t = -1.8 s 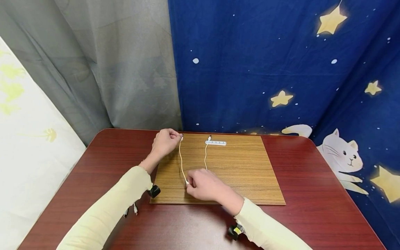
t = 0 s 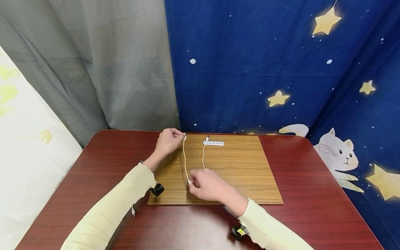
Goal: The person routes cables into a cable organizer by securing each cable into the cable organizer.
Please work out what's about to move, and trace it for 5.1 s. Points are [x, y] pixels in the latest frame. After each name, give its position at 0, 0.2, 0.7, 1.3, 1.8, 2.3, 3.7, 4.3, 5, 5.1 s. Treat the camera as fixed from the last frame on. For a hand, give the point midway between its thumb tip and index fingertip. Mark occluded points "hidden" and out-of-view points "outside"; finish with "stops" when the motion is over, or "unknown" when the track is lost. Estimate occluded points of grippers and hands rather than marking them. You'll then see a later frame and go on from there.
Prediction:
white USB cable: [185, 160] [187, 161] [187, 160] [189, 159] [191, 158] [192, 157] [194, 157] stops
left hand: [180, 136] [181, 136] [182, 135] [183, 135] [185, 134] [186, 133] [191, 133] stops
right hand: [188, 186] [189, 186] [190, 186] [194, 184] [196, 183] stops

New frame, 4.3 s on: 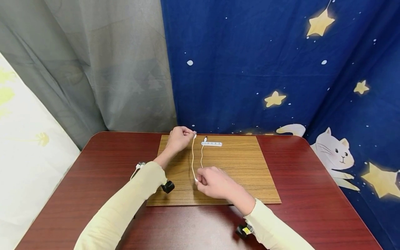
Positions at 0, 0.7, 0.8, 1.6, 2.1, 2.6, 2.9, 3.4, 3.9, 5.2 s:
white USB cable: [193, 158] [194, 158] [194, 158] [197, 157] [198, 157] [200, 157] [201, 157] [202, 158] [204, 158] [207, 157]
left hand: [190, 134] [192, 135] [192, 135] [195, 133] [196, 133] [198, 133] [199, 133] [200, 134] [201, 134] [202, 136]
right hand: [195, 184] [196, 185] [196, 185] [199, 184] [199, 184] [201, 184] [202, 183] [204, 184] [207, 183] [212, 183]

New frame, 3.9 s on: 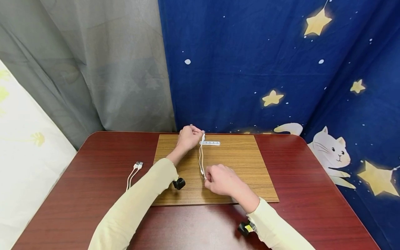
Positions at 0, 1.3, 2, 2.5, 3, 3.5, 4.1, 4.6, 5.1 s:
right hand: [205, 182] [210, 182] [208, 181] [209, 179] [209, 178] [212, 175] [216, 172] [214, 173] [211, 176]

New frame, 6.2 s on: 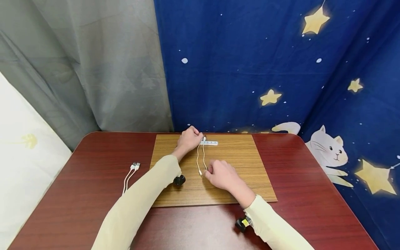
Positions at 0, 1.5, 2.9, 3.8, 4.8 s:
left hand: [196, 135] [173, 142] [146, 151] [133, 162] [132, 166]
right hand: [204, 173] [187, 175] [170, 183] [152, 198] [136, 206]

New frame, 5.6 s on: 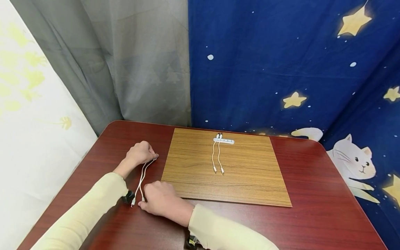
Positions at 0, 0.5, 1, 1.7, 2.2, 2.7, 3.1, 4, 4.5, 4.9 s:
white USB cable: [143, 178] [144, 179] [146, 179] [149, 177] [150, 175] [151, 174] [154, 171] [162, 166] [165, 165] [167, 164]
left hand: [151, 158] [151, 158] [150, 158] [149, 157] [149, 155] [149, 152] [150, 149] [157, 142] [159, 141] [161, 141]
right hand: [140, 203] [144, 204] [145, 204] [148, 202] [150, 200] [152, 199] [155, 196] [162, 192] [164, 190] [166, 190]

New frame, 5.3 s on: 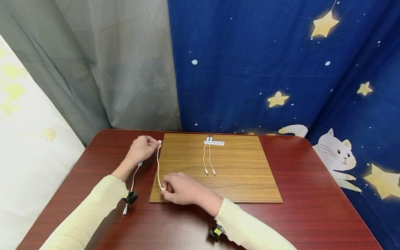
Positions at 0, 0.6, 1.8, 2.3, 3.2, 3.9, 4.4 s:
white USB cable: [159, 166] [162, 165] [169, 163] [173, 162] [174, 162] [178, 162] [180, 162]
left hand: [153, 145] [156, 143] [164, 141] [167, 140] [168, 140] [172, 140] [175, 139]
right hand: [161, 193] [167, 190] [173, 188] [176, 187] [178, 187] [181, 187] [182, 188]

